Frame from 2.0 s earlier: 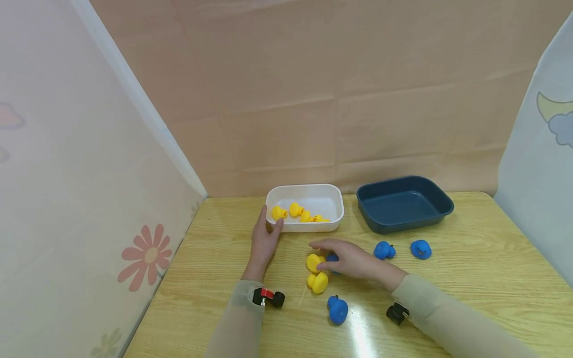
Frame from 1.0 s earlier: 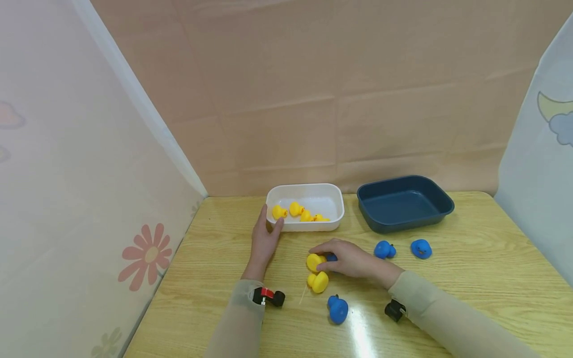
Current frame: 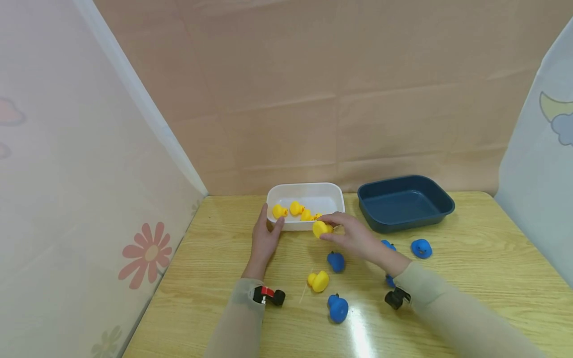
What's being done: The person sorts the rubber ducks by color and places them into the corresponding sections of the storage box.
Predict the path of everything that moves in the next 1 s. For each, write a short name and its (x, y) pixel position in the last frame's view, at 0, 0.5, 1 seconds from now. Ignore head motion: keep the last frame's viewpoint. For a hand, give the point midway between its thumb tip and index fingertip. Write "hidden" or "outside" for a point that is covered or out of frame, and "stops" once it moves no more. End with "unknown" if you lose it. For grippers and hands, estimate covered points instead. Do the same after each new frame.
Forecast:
yellow rubber duck: (321, 230) (325, 210) (328, 199)
right hand: (324, 231) (327, 212) (329, 199)

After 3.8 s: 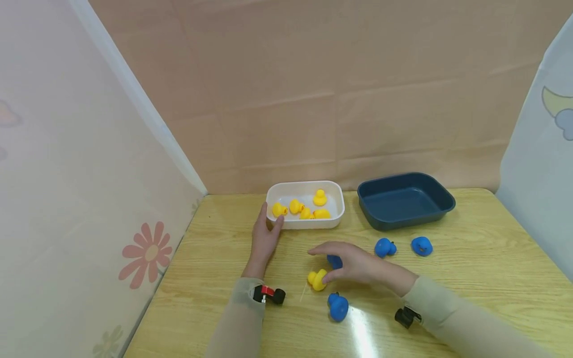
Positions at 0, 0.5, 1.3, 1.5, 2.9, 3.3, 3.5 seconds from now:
yellow rubber duck: (318, 279) (318, 279) (319, 277) (318, 276) (321, 219) (325, 208) (326, 204)
right hand: (319, 270) (319, 276) (319, 280) (320, 279) (329, 220) (335, 208) (334, 205)

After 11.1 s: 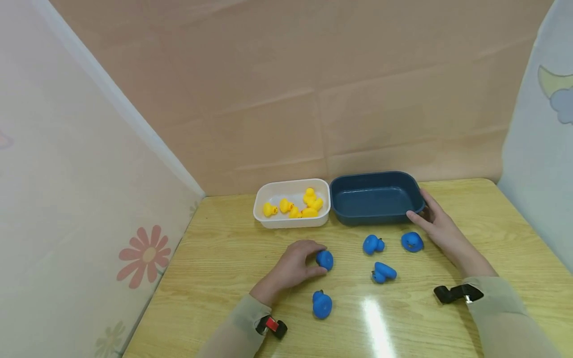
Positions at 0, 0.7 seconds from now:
blue rubber duck: (324, 260) (320, 238)
left hand: (333, 262) (328, 241)

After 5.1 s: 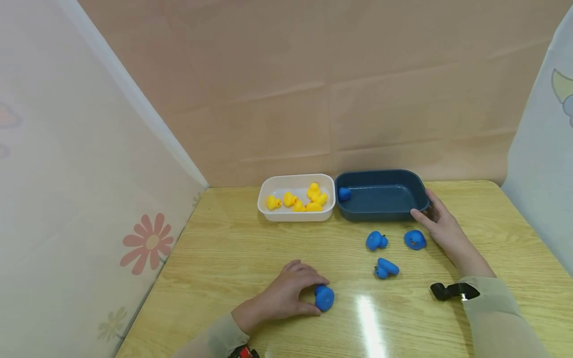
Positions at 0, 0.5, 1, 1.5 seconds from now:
blue rubber duck: (324, 297) (325, 288) (325, 252) (326, 225)
left hand: (330, 304) (332, 292) (331, 255) (333, 228)

